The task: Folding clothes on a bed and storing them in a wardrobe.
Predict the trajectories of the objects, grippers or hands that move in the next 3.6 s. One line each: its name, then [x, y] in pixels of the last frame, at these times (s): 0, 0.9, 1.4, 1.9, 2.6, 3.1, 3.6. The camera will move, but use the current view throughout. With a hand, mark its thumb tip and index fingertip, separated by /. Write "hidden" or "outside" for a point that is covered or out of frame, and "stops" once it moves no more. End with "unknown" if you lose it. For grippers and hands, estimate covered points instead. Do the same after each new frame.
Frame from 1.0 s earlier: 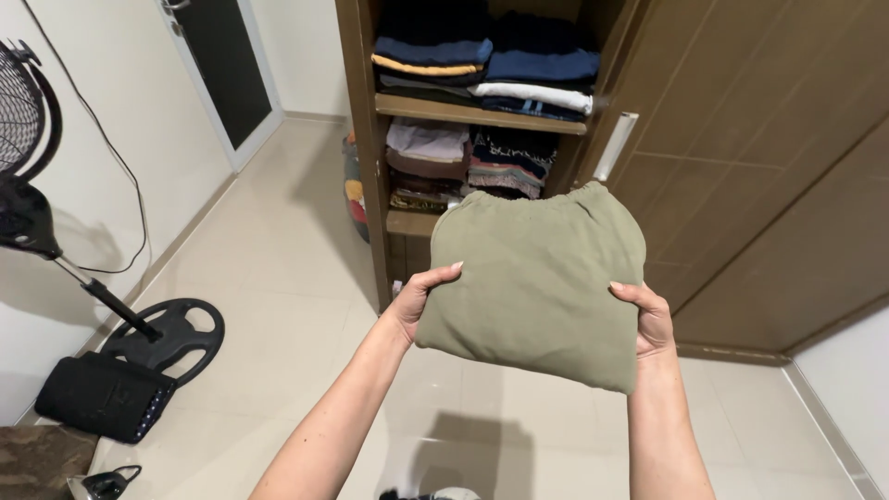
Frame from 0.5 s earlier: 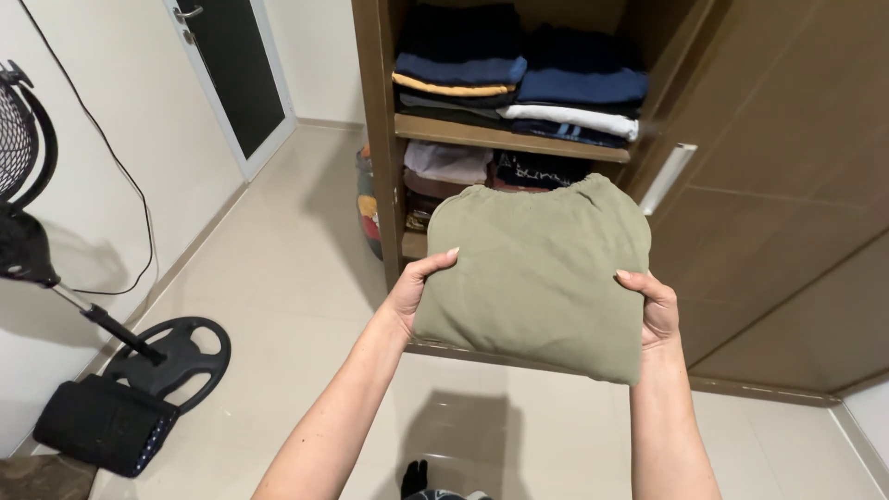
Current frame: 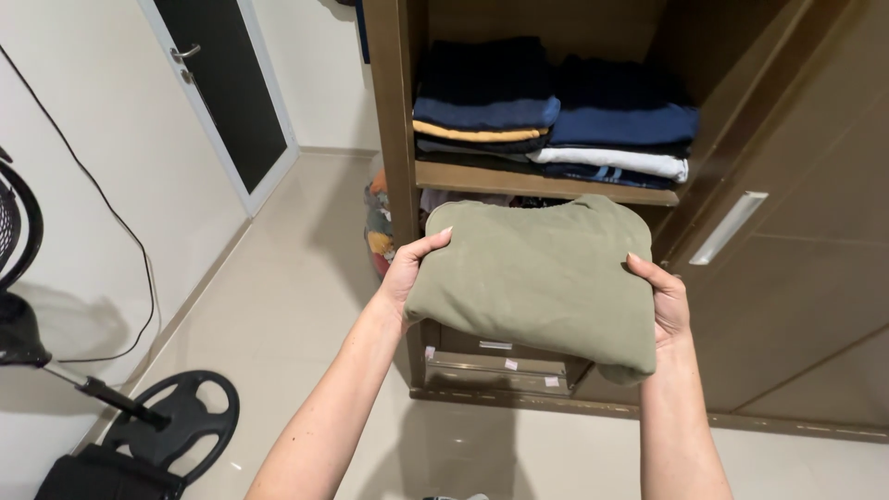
folded olive green shorts: [535, 282] [534, 151] [539, 152] [610, 68] [619, 95] [611, 97] [607, 95]
left hand: [446, 230]/[475, 235] [467, 148]/[475, 139] [480, 122]/[484, 133] [557, 53]/[562, 51] [574, 86]/[555, 57] [568, 96]/[555, 73] [551, 147]/[554, 115]
right hand: [634, 260]/[605, 251] [610, 141]/[592, 117] [595, 131]/[578, 108] [667, 68]/[674, 46] [654, 92]/[687, 78] [652, 109]/[672, 93] [636, 133]/[653, 111]

